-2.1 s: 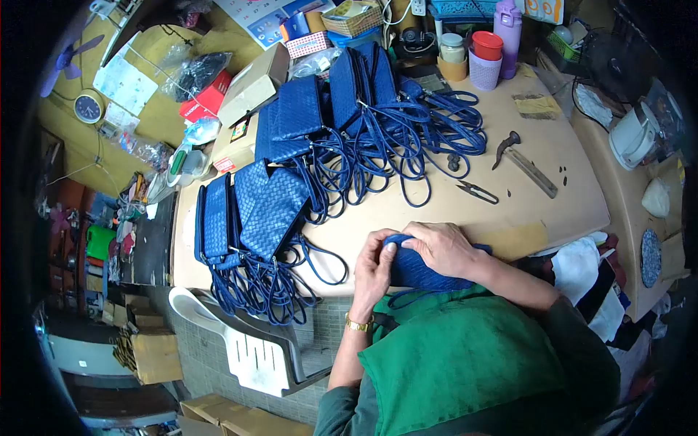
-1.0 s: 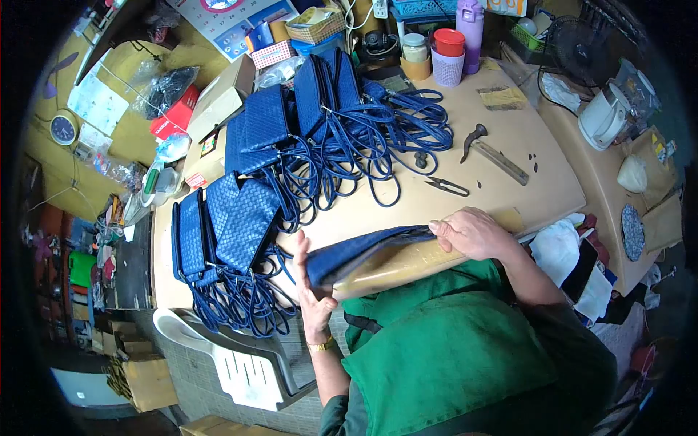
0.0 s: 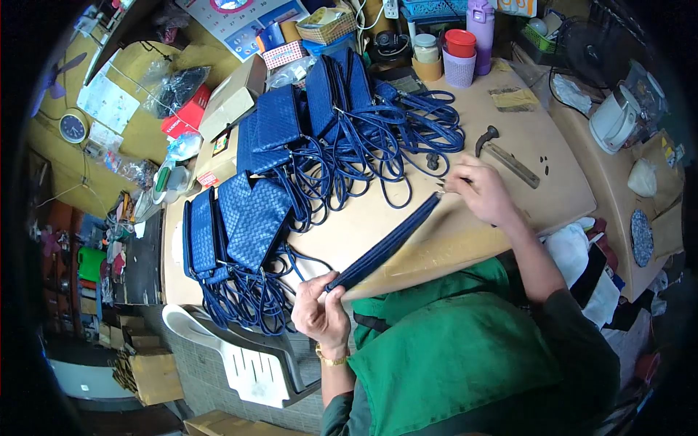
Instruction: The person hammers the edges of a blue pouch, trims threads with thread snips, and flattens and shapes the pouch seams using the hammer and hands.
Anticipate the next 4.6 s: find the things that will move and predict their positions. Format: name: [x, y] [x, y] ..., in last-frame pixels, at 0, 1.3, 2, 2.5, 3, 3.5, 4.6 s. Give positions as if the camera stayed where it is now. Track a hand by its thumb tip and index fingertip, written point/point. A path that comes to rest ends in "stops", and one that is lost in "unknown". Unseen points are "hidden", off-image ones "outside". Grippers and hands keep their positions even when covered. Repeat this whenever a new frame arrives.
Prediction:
blue woven pouch with wrist strap: [384, 247] [396, 247] [392, 250] [355, 215] [390, 243] stops
left hand: [339, 281]/[330, 275] [353, 257]/[350, 244] [364, 265]/[354, 245] [395, 277]/[339, 225] [409, 267]/[405, 247] [405, 251]/[398, 250] [411, 265]/[415, 248]
right hand: [451, 182]/[451, 183] [420, 238]/[421, 222] [383, 263]/[387, 251] [377, 209]/[386, 219] [454, 192]/[455, 191] [433, 166]/[434, 152] [428, 249]/[431, 234]

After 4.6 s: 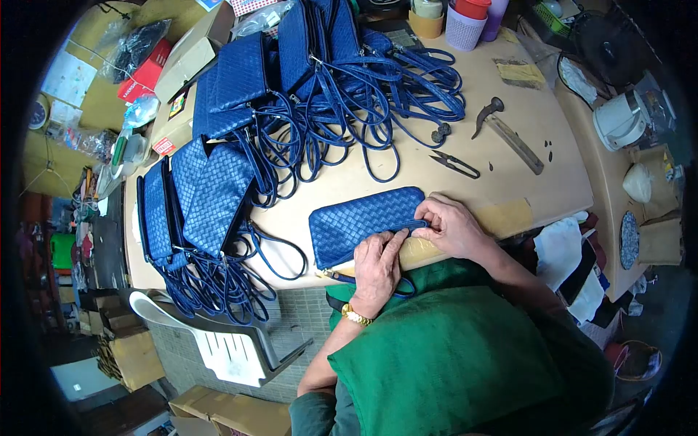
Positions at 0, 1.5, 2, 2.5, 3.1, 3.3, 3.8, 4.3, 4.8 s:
small dark gray lump: [441, 133] [441, 133] [435, 135] [465, 121] [404, 227] [409, 215] [412, 214] [415, 213] [428, 213]
right hand: [416, 234]/[421, 217] [414, 220]/[426, 223] [441, 145]/[437, 139] [462, 108]/[461, 108] [414, 234]/[414, 225] [412, 232]/[418, 217] [422, 210]/[425, 198] [432, 213]/[425, 200] [426, 226]/[414, 209]

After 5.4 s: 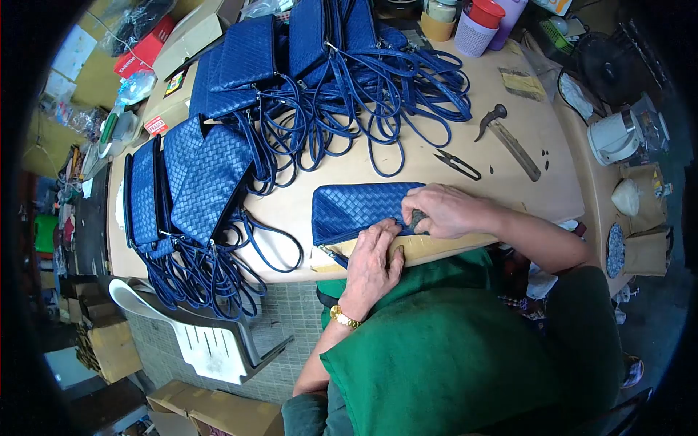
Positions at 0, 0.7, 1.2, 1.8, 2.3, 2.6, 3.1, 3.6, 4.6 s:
blue woven pouch with wrist strap: [372, 211] [378, 211] [379, 211] [382, 209] [380, 208] [381, 209] [383, 211] stops
small dark gray lump: [417, 219] [429, 213] [425, 218] [422, 223] [405, 230] [430, 208] hidden hidden hidden
left hand: [399, 251]/[397, 228] [403, 253]/[410, 226] [404, 252]/[411, 225] [379, 238]/[372, 225] [368, 233]/[357, 234] [368, 232]/[356, 234] [365, 242]/[356, 242] [365, 247]/[360, 244] [351, 257]/[343, 251]
right hand: [419, 230]/[414, 219] [426, 225]/[427, 212] [424, 223]/[428, 214] [416, 230]/[419, 218] [402, 239]/[398, 220] [417, 222]/[421, 212] [387, 243]/[388, 230] [394, 246]/[393, 233] [368, 251]/[366, 239]

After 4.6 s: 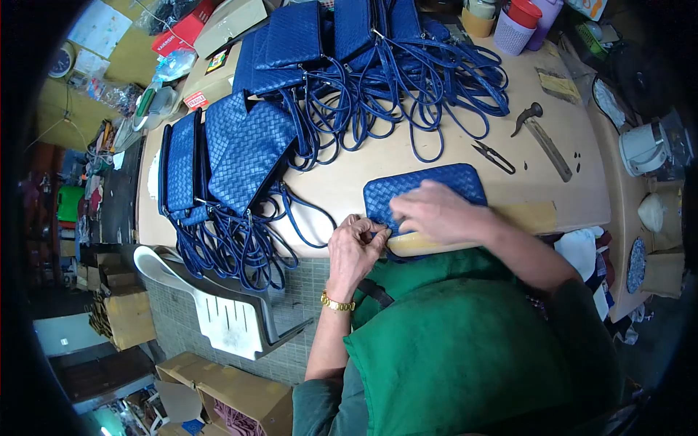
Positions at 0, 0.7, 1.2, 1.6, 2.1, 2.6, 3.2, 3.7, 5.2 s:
blue woven pouch with wrist strap: [424, 196] [425, 199] [428, 197] [429, 197] [327, 189] [402, 184] [416, 198] [423, 194] [422, 197]
small dark gray lump: hidden hidden [387, 222] [450, 205] [535, 181] [491, 186] [439, 193] [414, 210] [397, 213]
left hand: [386, 237]/[378, 230] [386, 237]/[373, 240] [386, 237]/[373, 239] [387, 238]/[375, 237] [408, 222]/[433, 195] [363, 223]/[358, 197] [384, 225]/[378, 215] [386, 220]/[379, 214] [388, 229]/[377, 211]
right hand: [404, 231]/[403, 218] [404, 220]/[406, 208] [391, 233]/[391, 222] [420, 226]/[422, 216] [520, 175]/[518, 177] [411, 215]/[413, 198] [427, 202]/[424, 189] [406, 231]/[404, 212] [393, 233]/[390, 218]

